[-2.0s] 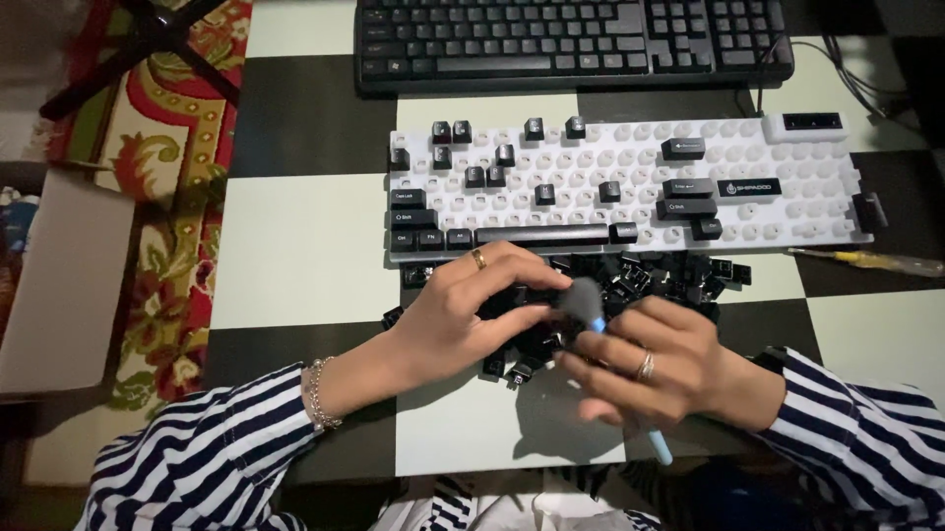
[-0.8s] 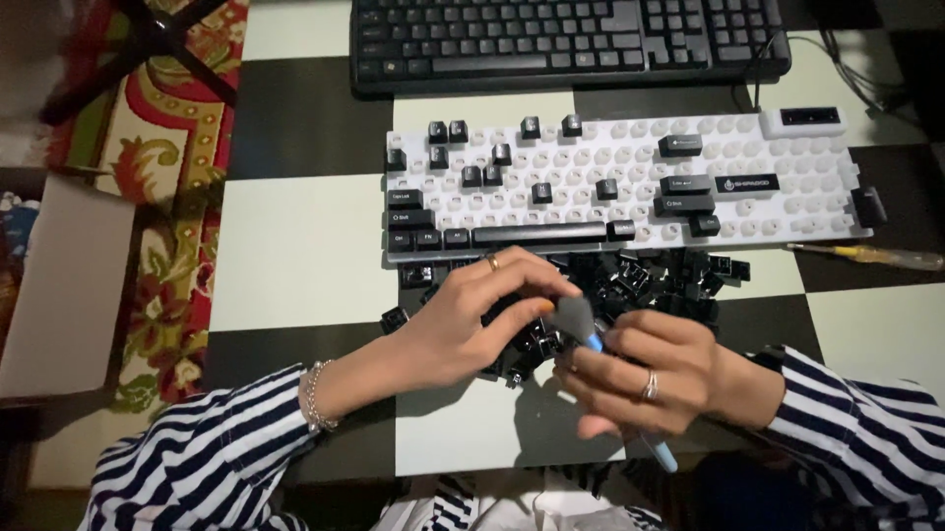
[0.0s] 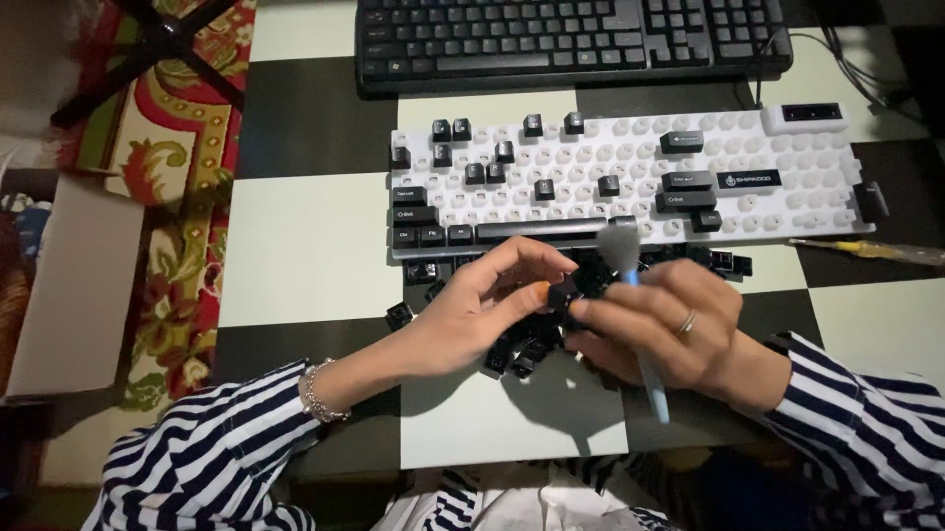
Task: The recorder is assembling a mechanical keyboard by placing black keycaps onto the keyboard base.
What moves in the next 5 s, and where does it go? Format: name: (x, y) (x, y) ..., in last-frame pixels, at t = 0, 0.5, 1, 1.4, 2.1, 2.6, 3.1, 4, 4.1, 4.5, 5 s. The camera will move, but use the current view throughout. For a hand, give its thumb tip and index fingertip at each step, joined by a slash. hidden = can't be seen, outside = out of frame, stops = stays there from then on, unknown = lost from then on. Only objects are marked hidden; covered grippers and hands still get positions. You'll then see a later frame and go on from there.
blue-handled makeup brush: (639, 324) (637, 313) (642, 294) (633, 299) (618, 344) (613, 355) (637, 365) (639, 310) (638, 303) (632, 299) (623, 283)
black keycap: (561, 295) (575, 315) (583, 289) (573, 297) (555, 271) (561, 285) (565, 301) (569, 303) (570, 298) (563, 293) (560, 293)
left hand: (546, 292)/(568, 273) (558, 314)/(579, 281) (557, 315)/(574, 275) (562, 319)/(573, 277) (544, 293)/(553, 269) (548, 299)/(561, 278) (552, 315)/(565, 292) (555, 327)/(551, 289) (554, 327)/(549, 290) (553, 320)/(550, 278) (548, 315)/(549, 278)
right hand: (574, 334)/(575, 309) (571, 323)/(581, 285) (581, 303)/(601, 265) (576, 309)/(593, 271) (566, 371)/(578, 344) (568, 384)/(559, 351) (619, 389)/(579, 360) (575, 312)/(579, 276) (575, 314)/(575, 279) (573, 306)/(576, 273) (574, 293)/(572, 267)

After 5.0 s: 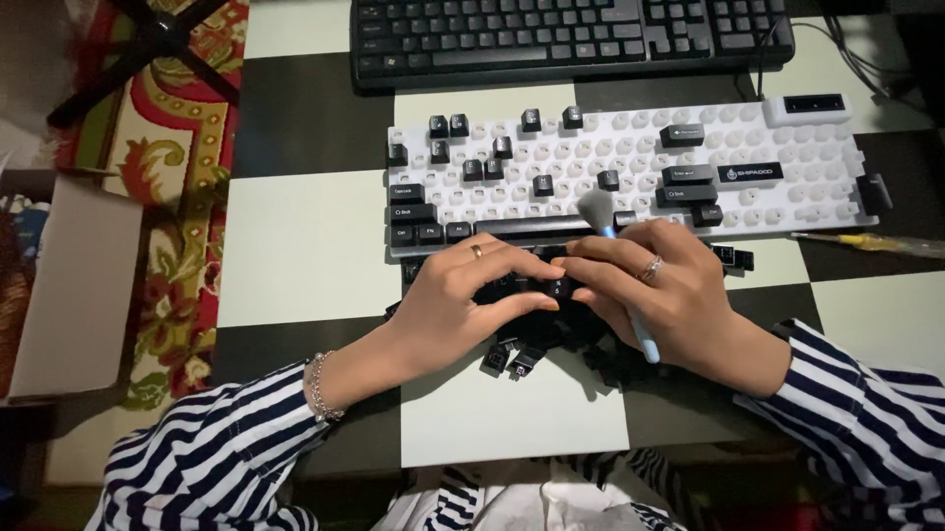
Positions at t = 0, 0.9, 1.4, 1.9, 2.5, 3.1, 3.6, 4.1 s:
blue-handled makeup brush: (623, 277) (621, 203) (598, 130) (584, 113) (591, 119) (584, 108) (584, 101) (583, 116)
black keycap: (560, 288) (516, 192) (505, 127) (508, 111) (503, 121) (506, 118) (506, 117) (511, 127)
left hand: (547, 310)/(548, 273) (511, 229)/(508, 192) (505, 208)/(501, 132) (500, 189)/(494, 132) (498, 189)/(494, 139) (496, 189)/(491, 143) (493, 185)/(489, 137) (491, 186)/(498, 146)
right hand: (574, 288)/(571, 262) (544, 219)/(541, 182) (522, 161)/(520, 130) (520, 157)/(516, 138) (542, 165)/(524, 138) (521, 138)/(512, 131) (526, 141)/(515, 128) (526, 166)/(518, 143)

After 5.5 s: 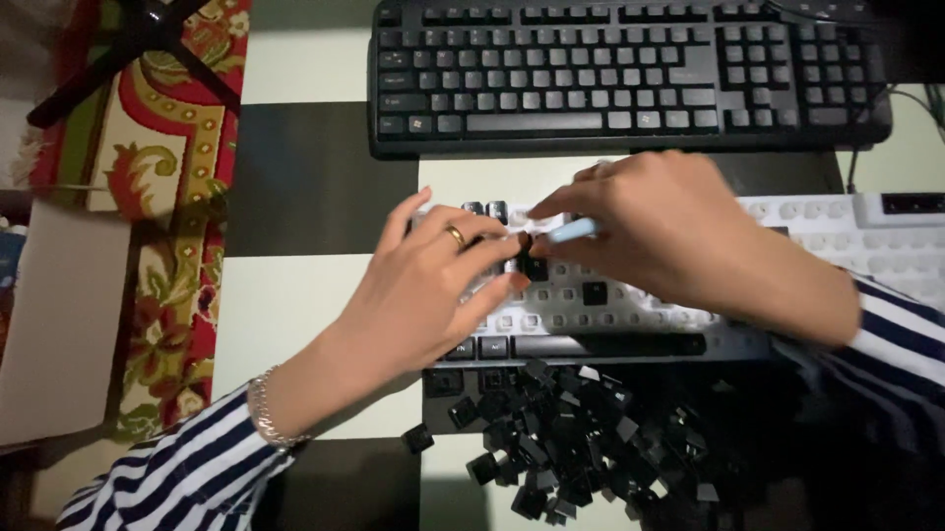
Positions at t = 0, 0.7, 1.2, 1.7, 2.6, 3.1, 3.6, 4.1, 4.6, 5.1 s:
blue-handled makeup brush: (617, 221) (690, 389) (682, 436) (685, 460) outside (674, 481) outside (629, 530) (699, 435) (704, 437)
black keycap: (418, 438) (418, 415) (418, 400) (525, 356) (585, 422) (568, 395) (583, 424) (574, 411) (578, 405) (582, 405)
left hand: (512, 287)/(511, 246) (493, 469)/(459, 336) (425, 411)/(421, 380) (509, 352)/(538, 334) (570, 431)/(583, 373) (557, 410)/(573, 364) (569, 441)/(586, 396) (558, 418)/(574, 377) (554, 413)/(571, 361) (557, 408)/(575, 336)
right hand: (554, 257)/(541, 214) (617, 411)/(583, 364) (608, 427)/(580, 405) (603, 433)/(579, 429) outside outside/(635, 514) outside/(635, 509) outside (588, 426)/(594, 391) (598, 417)/(599, 390)

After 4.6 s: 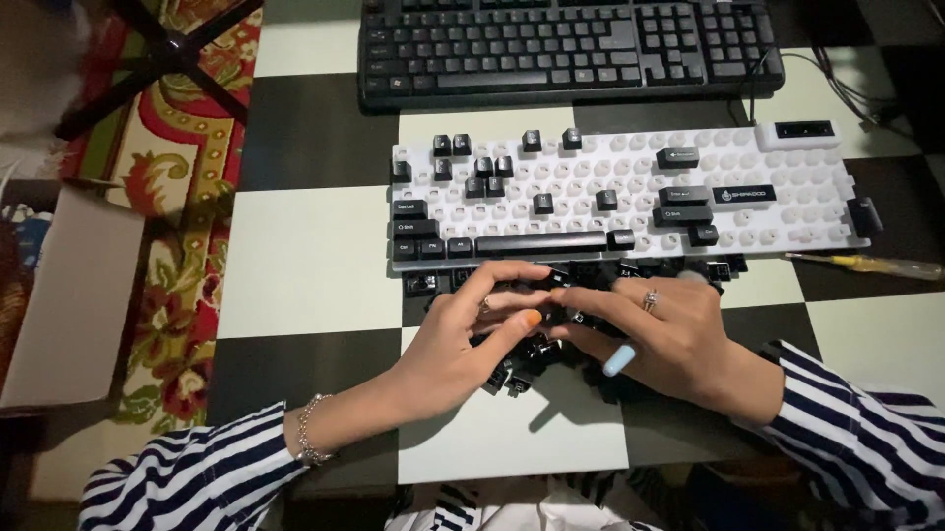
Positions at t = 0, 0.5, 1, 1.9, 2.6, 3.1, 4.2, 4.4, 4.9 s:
blue-handled makeup brush: (656, 323) (660, 325) (654, 322) (602, 208) (595, 207) (643, 186) (616, 203) (625, 192) (613, 204)
black keycap: (549, 313) (553, 313) (550, 314) (504, 208) (502, 205) (540, 188) (524, 202) (534, 193) (522, 204)
left hand: (529, 321)/(542, 277) (531, 315)/(544, 254) (537, 341)/(546, 275) (512, 290)/(482, 197) (509, 281)/(481, 197) (518, 296)/(494, 189) (520, 304)/(511, 200) (523, 298)/(507, 194) (519, 297)/(514, 200)
right hand: (560, 333)/(562, 294) (569, 326)/(566, 294) (565, 327)/(563, 300) (528, 232)/(520, 196) (522, 230)/(516, 197) (567, 205)/(556, 173) (546, 224)/(536, 197) (556, 213)/(546, 184) (544, 232)/(534, 196)

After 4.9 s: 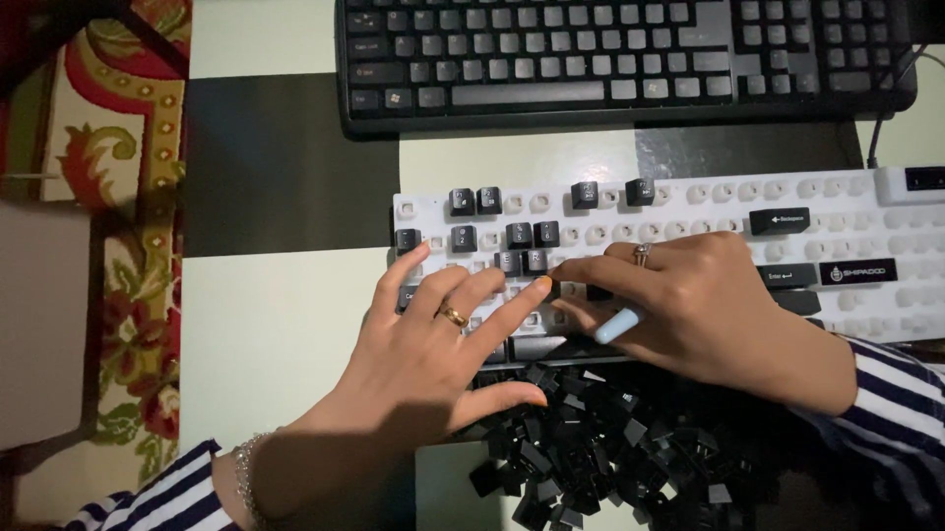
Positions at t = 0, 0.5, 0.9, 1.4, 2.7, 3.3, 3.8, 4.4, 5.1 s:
blue-handled makeup brush: (661, 295) (663, 298) (652, 303) (791, 452) (672, 430) (647, 494) (624, 505) (658, 493) (712, 433)
black keycap: (549, 289) (544, 285) (543, 283) (520, 261) stops
black keycap: hidden hidden hidden hidden hidden (549, 424) (567, 453) (573, 450) (525, 407)
left hand: (543, 402)/(540, 285) (540, 395)/(532, 278) (541, 412)/(523, 281) (521, 468)/(507, 358) (520, 458)/(516, 379) (536, 434)/(546, 409) (551, 462)/(569, 432) (555, 469)/(560, 438) (518, 426)/(523, 393)
right hand: (573, 318)/(563, 274) (573, 327)/(560, 280) (616, 324)/(563, 286) (734, 530)/(687, 378) (611, 476)/(608, 421) (581, 528)/(582, 490) outside/(581, 503) outside/(606, 498) (607, 420)/(604, 381)

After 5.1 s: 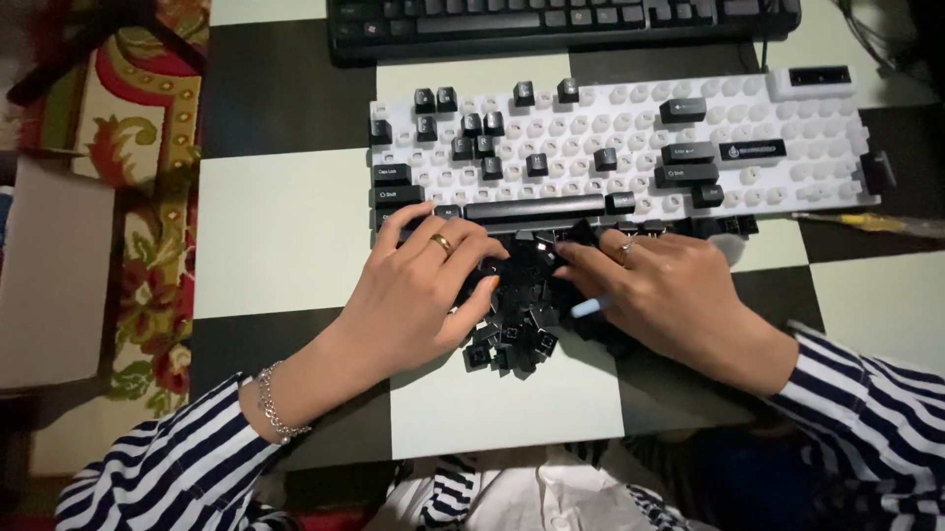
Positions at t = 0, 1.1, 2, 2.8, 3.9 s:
blue-handled makeup brush: (657, 277) (657, 313) (620, 422) (685, 302) (833, 197)
black keycap: (493, 267) (537, 293) (563, 326) (564, 301) (718, 179)
left hand: (488, 285)/(492, 255) (532, 319)/(551, 264) (552, 347)/(591, 304) (555, 315)/(574, 243) (689, 215)/(708, 169)
right hand: (568, 282)/(564, 247) (558, 305)/(557, 270) outside/(595, 456) (584, 324)/(567, 282) (728, 210)/(719, 169)

